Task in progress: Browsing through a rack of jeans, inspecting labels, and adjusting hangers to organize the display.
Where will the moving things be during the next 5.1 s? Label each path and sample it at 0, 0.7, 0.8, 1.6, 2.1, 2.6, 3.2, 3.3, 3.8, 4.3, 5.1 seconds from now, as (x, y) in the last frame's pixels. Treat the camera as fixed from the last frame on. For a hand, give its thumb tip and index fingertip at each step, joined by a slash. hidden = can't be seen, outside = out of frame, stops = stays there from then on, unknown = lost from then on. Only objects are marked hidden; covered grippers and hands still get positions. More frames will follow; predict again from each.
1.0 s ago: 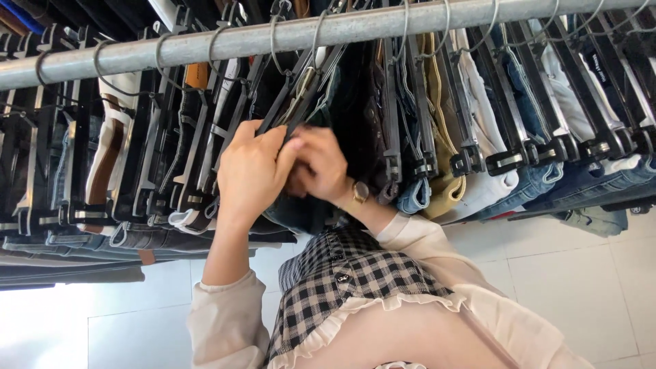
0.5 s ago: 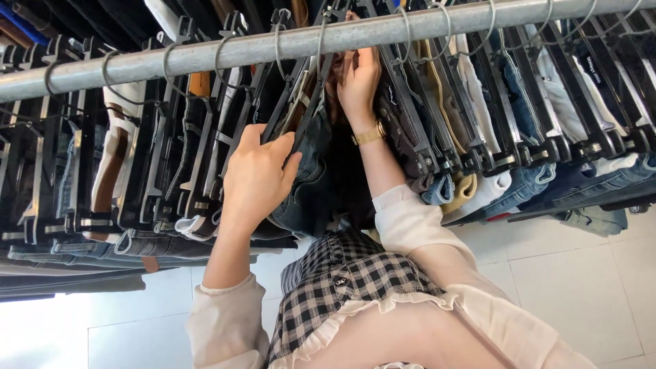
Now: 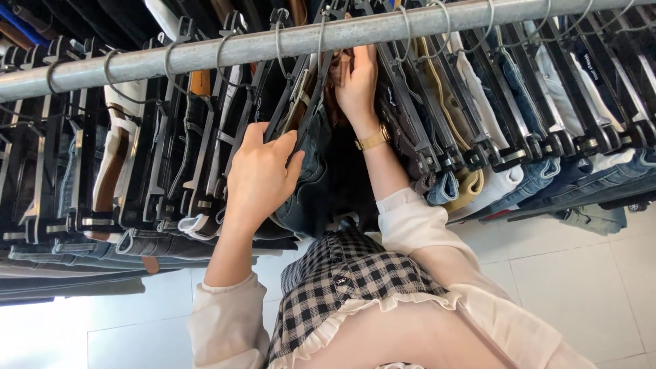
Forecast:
brown plaid cloth: (337, 68) (333, 196) (330, 215) (326, 209) (348, 162) (350, 144) (341, 133) (342, 117) (339, 81) (343, 92) (355, 119)
blue jeans on black clip hanger: (310, 128) (323, 127) (323, 127) (327, 139) (343, 137) (353, 135) (348, 147) (347, 149) (347, 144) (349, 146) (360, 146)
left hand: (298, 152)/(291, 138) (340, 216)/(322, 190) (346, 240)/(334, 217) (320, 213)/(329, 193) (362, 160)/(346, 148) (351, 138)/(346, 128) (332, 108)/(331, 102) (328, 93)/(327, 91) (324, 48)/(330, 42) (320, 56)/(331, 49) (337, 88)/(337, 97)
right hand: (341, 47)/(349, 20) (328, 193)/(324, 181) (332, 219)/(328, 202) (337, 182)/(352, 159) (366, 173)/(372, 154) (371, 169)/(373, 153) (362, 170)/(362, 155) (361, 169)/(360, 155) (365, 169)/(363, 155) (364, 170)/(361, 156) (369, 167)/(369, 150)

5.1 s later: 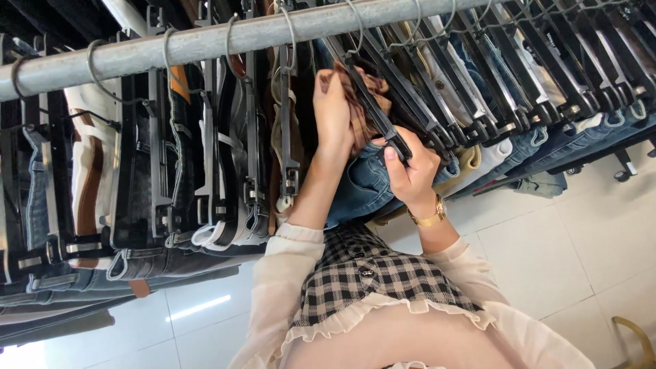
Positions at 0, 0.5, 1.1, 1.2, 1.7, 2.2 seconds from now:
brown plaid cloth: (361, 103) (377, 133) (370, 133) (354, 149) (348, 226) (356, 181)
blue jeans on black clip hanger: (373, 128) (369, 112) (374, 116) (371, 122) (371, 135) (371, 135)
left hand: (340, 72)/(341, 81) (379, 136)/(364, 129) (353, 129)/(346, 119) (348, 141)/(342, 136) (331, 224)/(320, 230) (354, 214)/(337, 193)
right hand: (391, 147)/(386, 130) (398, 147)/(393, 136) (398, 157)/(413, 129) (391, 192)/(421, 168) (361, 253)/(367, 207) (368, 183)/(365, 166)

